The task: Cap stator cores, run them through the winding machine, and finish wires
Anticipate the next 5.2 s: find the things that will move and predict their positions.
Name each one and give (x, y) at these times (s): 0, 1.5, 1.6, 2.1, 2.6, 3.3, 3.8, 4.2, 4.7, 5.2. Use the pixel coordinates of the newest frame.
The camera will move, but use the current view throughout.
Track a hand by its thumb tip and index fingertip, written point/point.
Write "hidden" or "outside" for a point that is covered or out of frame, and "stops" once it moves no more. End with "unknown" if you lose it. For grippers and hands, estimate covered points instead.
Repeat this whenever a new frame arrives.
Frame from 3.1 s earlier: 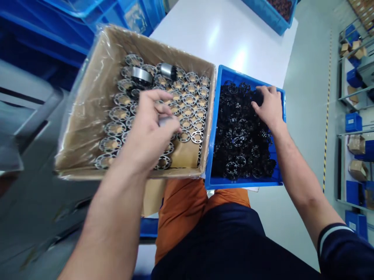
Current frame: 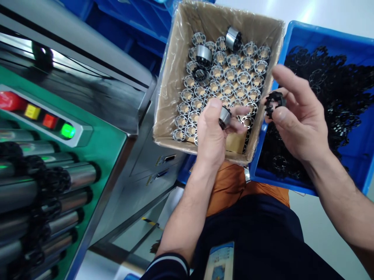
steel stator core: (224, 117) (225, 80) (224, 61) (226, 48) stops
steel stator core: hidden hidden hidden (218, 129) (221, 128) (239, 116) (238, 118) (237, 120) (225, 117) (238, 116)
steel stator core: hidden hidden hidden (216, 141) (215, 140) (234, 136) (237, 143) (238, 144) (228, 134) (233, 136)
black plastic end cap: (275, 105) (220, 82) (219, 59) hidden hidden hidden hidden hidden hidden hidden
black plastic end cap: hidden hidden hidden hidden hidden (270, 96) (245, 117) (244, 120) (222, 123) hidden
black plastic end cap: hidden hidden hidden hidden hidden (289, 100) (265, 118) (265, 123) (280, 119) (251, 119)
left hand: (214, 84)/(236, 108) (250, 89)/(235, 70) (245, 79)/(225, 36) (211, 136)/(218, 130) (212, 135)/(220, 129) (243, 96)/(242, 104) (234, 95)/(252, 106) (229, 95)/(255, 111) (211, 80)/(237, 106) (233, 96)/(248, 97)
right hand: (265, 121)/(266, 83) (280, 98)/(286, 71) (296, 94)/(303, 71) (307, 93)/(310, 78) (330, 99)/(321, 88) (264, 91)/(269, 84) (245, 113)/(241, 111) (247, 114)/(242, 117) (248, 118)/(271, 113) (241, 116)/(260, 111)

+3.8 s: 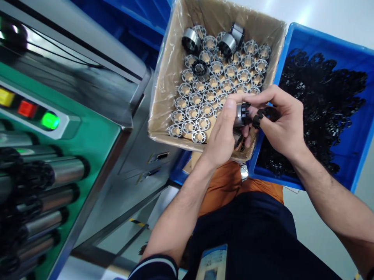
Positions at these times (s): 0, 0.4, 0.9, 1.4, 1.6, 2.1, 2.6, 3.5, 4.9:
steel stator core: (239, 114) (238, 117) (227, 113) (240, 113) (237, 114) (242, 117) (239, 117) hidden (215, 27)
steel stator core: (237, 140) (238, 140) (229, 130) (235, 132) (235, 136) (237, 136) (235, 136) hidden (236, 115)
black plastic end cap: (246, 114) (245, 117) (224, 120) hidden hidden hidden hidden hidden hidden
black plastic end cap: (266, 116) (266, 121) (280, 117) (254, 115) (252, 113) (250, 115) (247, 117) hidden hidden
left hand: (238, 91)/(253, 104) (232, 91)/(256, 109) (215, 74)/(238, 103) (237, 92)/(249, 94) (227, 89)/(246, 109) (241, 99)/(252, 105) (243, 100)/(252, 105) unknown
right hand: (246, 110)/(243, 108) (249, 111)/(244, 113) (250, 114)/(271, 111) (244, 112)/(262, 108) (246, 110)/(252, 104) (249, 110)/(250, 109) (254, 109)/(244, 114) (288, 100)/(287, 96) (242, 120)/(246, 103)

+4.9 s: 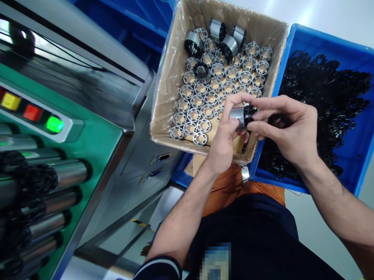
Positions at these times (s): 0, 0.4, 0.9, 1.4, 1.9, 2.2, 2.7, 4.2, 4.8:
steel stator core: (237, 117) (238, 118) (240, 121) (235, 124) (239, 117) (240, 118) (243, 121) (256, 44) (256, 44)
steel stator core: hidden hidden hidden hidden hidden hidden hidden (230, 107) (245, 117)
steel stator core: hidden hidden hidden hidden hidden hidden hidden (228, 127) (240, 136)
black plastic end cap: (249, 116) (248, 116) (249, 121) (232, 130) hidden hidden hidden hidden hidden
black plastic end cap: (279, 121) (278, 122) (278, 123) (284, 111) (253, 108) (248, 117) (251, 121) hidden hidden
left hand: (243, 110)/(252, 105) (241, 119)/(251, 100) (238, 113)/(257, 99) (216, 94)/(244, 113) (234, 96)/(246, 107) (239, 101)/(250, 107) (246, 107)/(256, 108) (230, 126)/(225, 117) (249, 96)/(255, 108)
right hand: (244, 123)/(248, 106) (242, 128)/(246, 106) (241, 134)/(248, 114) (286, 86)/(282, 102) (248, 127)/(255, 96) (244, 132)/(248, 109) (243, 140)/(252, 116) (310, 88)/(318, 82) (250, 124)/(257, 110)

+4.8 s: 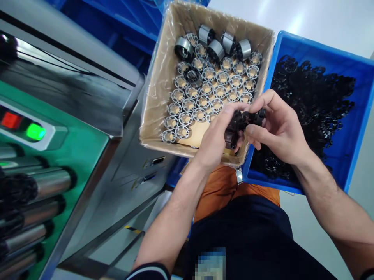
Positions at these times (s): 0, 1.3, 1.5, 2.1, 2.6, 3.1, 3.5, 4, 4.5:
steel stator core: (235, 121) (233, 127) (233, 127) (234, 128) (236, 128) (215, 116) (230, 120) (234, 123) (207, 122)
steel stator core: (230, 139) (233, 146) (233, 146) (232, 146) (232, 146) (218, 134) (229, 140) (216, 139) (202, 137)
black plastic end cap: (245, 120) (241, 126) (240, 127) (241, 128) (243, 126) hidden hidden hidden hidden
black plastic end cap: (258, 117) (262, 126) (262, 127) (265, 128) (265, 119) (250, 114) (238, 119) (225, 123) hidden
left hand: (236, 101)/(245, 112) (230, 110)/(249, 106) (231, 110)/(249, 108) (234, 112)/(249, 110) (222, 107)/(247, 116) (205, 87)/(225, 96) (223, 101)/(241, 105) (237, 127)/(240, 120) (212, 99)/(214, 116)
right hand: (238, 128)/(245, 114) (243, 118)/(239, 120) (243, 121)/(239, 125) (246, 121)/(241, 128) (259, 111)/(238, 110) (245, 128)/(244, 103) (236, 134)/(238, 111) (254, 113)/(256, 101) (273, 113)/(280, 92)

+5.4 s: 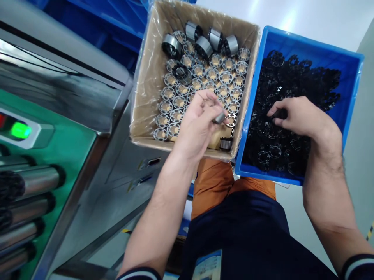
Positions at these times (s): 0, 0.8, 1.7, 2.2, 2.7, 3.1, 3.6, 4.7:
steel stator core: (219, 117) (219, 117) (225, 118) (217, 114) (217, 109) (223, 115) (215, 114) (202, 142)
black plastic end cap: (280, 114) (226, 118) (227, 117) (217, 115) hidden hidden hidden hidden
black plastic end cap: hidden (237, 119) (237, 118) (237, 111) (230, 112) (227, 114) (205, 115) hidden
left hand: (223, 107)/(215, 99) (207, 92)/(231, 97) (219, 101)/(234, 105) (216, 97)/(226, 95) (203, 82)/(220, 95) (215, 95)/(230, 105) (225, 110)/(226, 100) (196, 125)/(193, 115)
right hand: (277, 120)/(267, 115) (222, 135)/(220, 109) (223, 132)/(223, 110) (223, 137)/(229, 102) (224, 139)/(226, 96) (228, 132)/(218, 105) (238, 114)/(230, 93) (266, 99)/(267, 91)

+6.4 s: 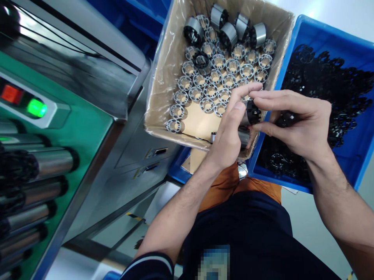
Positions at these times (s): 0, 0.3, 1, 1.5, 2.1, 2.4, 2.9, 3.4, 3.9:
steel stator core: hidden hidden (244, 104) (251, 109) (252, 113) (253, 115) (253, 115) (217, 114) hidden
steel stator core: hidden hidden (239, 127) (244, 135) (245, 138) (245, 138) (246, 139) (222, 128) (204, 121)
black plastic end cap: (286, 119) (289, 118) (271, 107) (263, 109) (260, 112) (261, 115) (263, 115) (210, 115) hidden
right hand: (252, 126)/(252, 105) (248, 132)/(255, 104) (270, 100)/(266, 91) (255, 106)/(261, 95) (258, 110)/(260, 108) (251, 132)/(255, 98) (254, 123)/(257, 103) (284, 99)/(286, 87) (278, 110)/(277, 96)

